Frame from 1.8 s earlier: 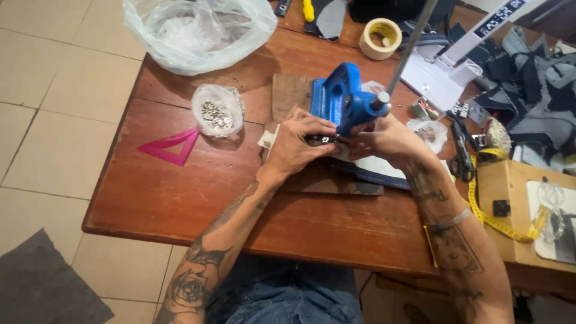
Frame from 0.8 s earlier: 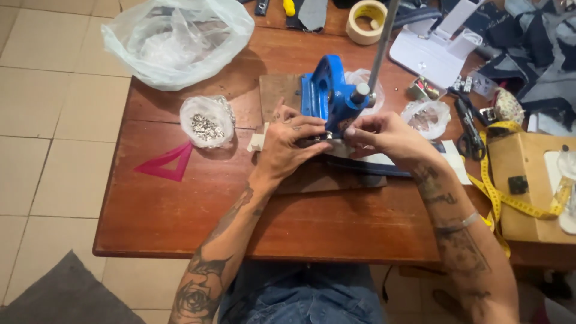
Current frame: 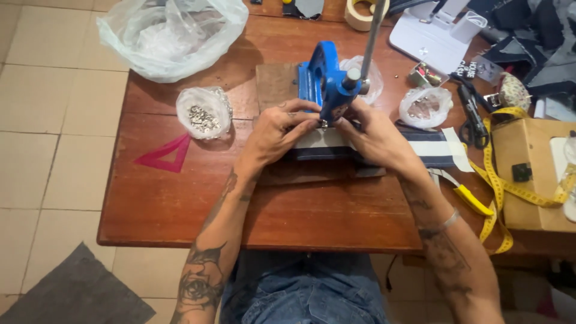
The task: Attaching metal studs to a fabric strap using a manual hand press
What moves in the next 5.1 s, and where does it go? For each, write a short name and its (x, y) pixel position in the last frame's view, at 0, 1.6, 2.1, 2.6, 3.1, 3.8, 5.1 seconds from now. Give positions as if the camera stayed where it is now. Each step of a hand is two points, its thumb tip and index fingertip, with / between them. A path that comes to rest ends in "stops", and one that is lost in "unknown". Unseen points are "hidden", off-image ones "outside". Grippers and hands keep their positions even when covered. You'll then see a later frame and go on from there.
navy denim strap with white stripe: (349, 144) (351, 146) (363, 150) (358, 147) (356, 146) (358, 145) (363, 147)
metal lever of the blue hand press: (373, 38) (373, 38) (377, 47) (384, 63) (399, 97) (395, 108) (386, 150)
left hand: (314, 122)/(324, 120) (321, 126)/(322, 124) stops
right hand: (333, 120)/(333, 108) (365, 100)/(366, 91) unknown

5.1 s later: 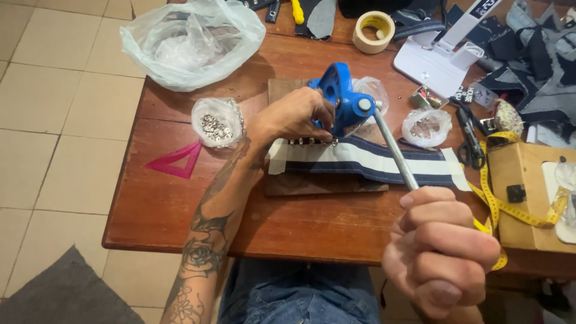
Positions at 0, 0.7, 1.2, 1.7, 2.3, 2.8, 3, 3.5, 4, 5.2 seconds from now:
navy denim strap with white stripe: (364, 159) (365, 156) (364, 158) (365, 157) (355, 156) (355, 158) (356, 171) (355, 187) (358, 185) (351, 185)
metal lever of the blue hand press: (399, 160) (390, 170) (398, 156) (391, 34) (385, 54) stops
left hand: (329, 140)/(324, 135) (329, 141)/(324, 136) (326, 140)/(323, 134) (324, 127)/(333, 121) (328, 135)/(317, 132) (325, 135)/(323, 128) (328, 147)/(324, 142) (311, 167)/(306, 160) (307, 173)/(302, 159) (304, 176)/(300, 162)
right hand: (455, 294)/(416, 262) (420, 315)/(397, 282) (435, 269)/(414, 264) outside (336, 136)/(338, 139) (332, 136)/(336, 134) (335, 154)/(339, 145) (371, 181)/(381, 171) (423, 132)/(425, 126) (370, 100)/(362, 100)

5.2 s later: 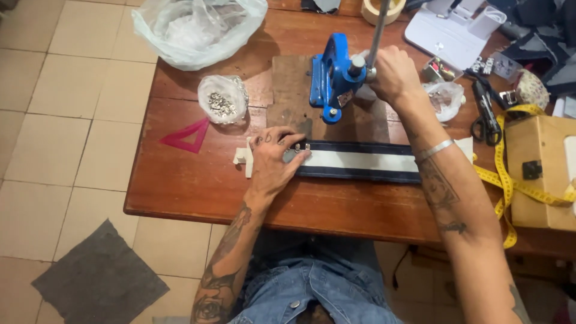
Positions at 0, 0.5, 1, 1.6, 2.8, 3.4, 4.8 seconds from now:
navy denim strap with white stripe: (356, 161) (356, 163) (350, 161) (345, 169) (349, 162) (359, 136) (359, 129)
left hand: (309, 153)/(305, 138) (312, 153)/(306, 134) (314, 158)/(311, 146) (316, 159)/(313, 150) (324, 154)/(323, 145) (332, 118)/(327, 120) (334, 119)/(333, 107)
right hand: (379, 76)/(371, 76) (379, 72)/(376, 68) (332, 138)/(331, 133) (324, 150)/(321, 148) (330, 149)/(328, 144) (334, 116)/(339, 121) (359, 103)/(365, 90)

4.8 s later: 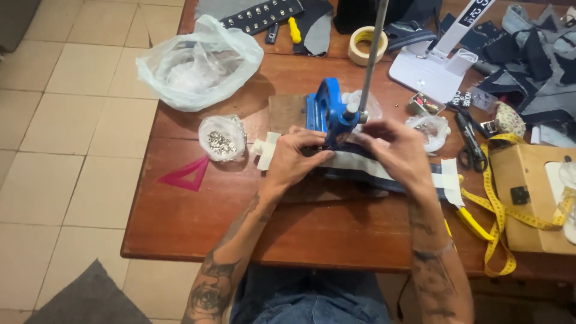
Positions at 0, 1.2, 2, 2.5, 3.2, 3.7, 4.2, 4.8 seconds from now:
navy denim strap with white stripe: (356, 164) (357, 160) (356, 163) (342, 164) (346, 165) (344, 165) (351, 162) (360, 162)
right hand: (354, 139)/(360, 128) (215, 129)/(213, 126) (268, 161)/(269, 150) (337, 163)/(343, 151) (337, 145)/(351, 135) (333, 143)/(357, 129) (403, 128)/(407, 125) (408, 132)/(406, 131)

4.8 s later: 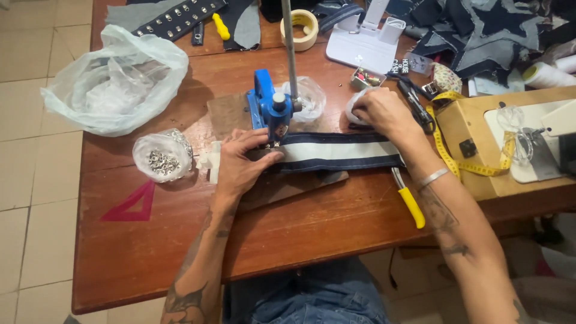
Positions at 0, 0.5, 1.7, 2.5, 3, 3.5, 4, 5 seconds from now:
navy denim strap with white stripe: (311, 151) (304, 153) (308, 152) (308, 153) (302, 153) (295, 158) stops
right hand: (355, 111)/(354, 110) (357, 112)/(359, 108) (366, 123)/(364, 121) (372, 109)/(375, 102) (315, 136)/(319, 119) (283, 143)/(285, 127) (282, 142)/(279, 127) (281, 141)/(277, 129)

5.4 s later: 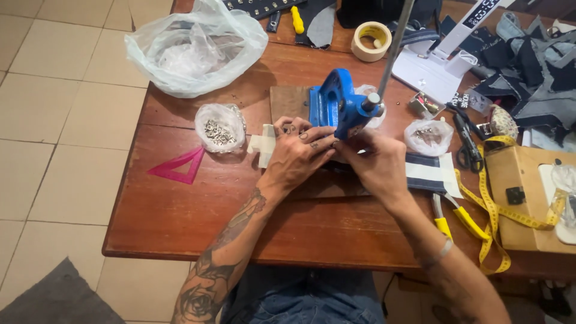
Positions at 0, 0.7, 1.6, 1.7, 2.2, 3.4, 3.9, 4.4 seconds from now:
right hand: (330, 140)/(342, 142) (341, 152)/(334, 147) (346, 139)/(350, 142) (347, 138)/(351, 142) (341, 140)/(343, 141) (350, 152)/(349, 145) (353, 157)/(349, 147) (349, 143)/(350, 133)

